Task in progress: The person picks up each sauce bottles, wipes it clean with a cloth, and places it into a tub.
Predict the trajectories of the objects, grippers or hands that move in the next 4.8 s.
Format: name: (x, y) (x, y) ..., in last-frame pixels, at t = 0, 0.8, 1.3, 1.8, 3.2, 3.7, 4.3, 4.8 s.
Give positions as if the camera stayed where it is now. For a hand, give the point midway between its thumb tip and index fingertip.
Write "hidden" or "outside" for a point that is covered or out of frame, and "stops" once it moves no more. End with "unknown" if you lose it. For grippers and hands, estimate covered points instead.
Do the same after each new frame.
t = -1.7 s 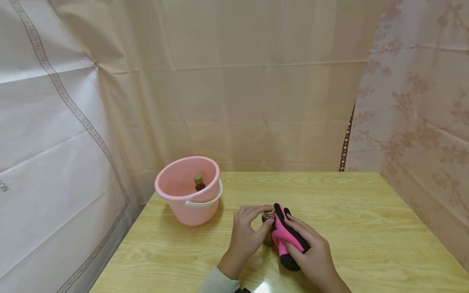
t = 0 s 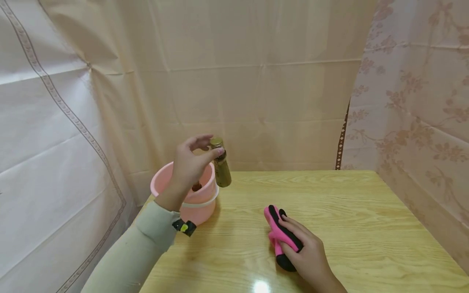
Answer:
small sauce bottle with gold cap: (221, 164) (200, 152) (200, 163) (200, 171) (190, 178) stops
pink and black cleaning cloth: (282, 236) (280, 238) (280, 239) (279, 239) (279, 240) (278, 241) (297, 234) (331, 231)
left hand: (219, 144) (199, 134) (198, 146) (196, 158) (189, 174) (187, 166) (186, 165) (190, 183)
right hand: (279, 231) (278, 232) (276, 233) (276, 234) (275, 236) (275, 236) (293, 229) (324, 226)

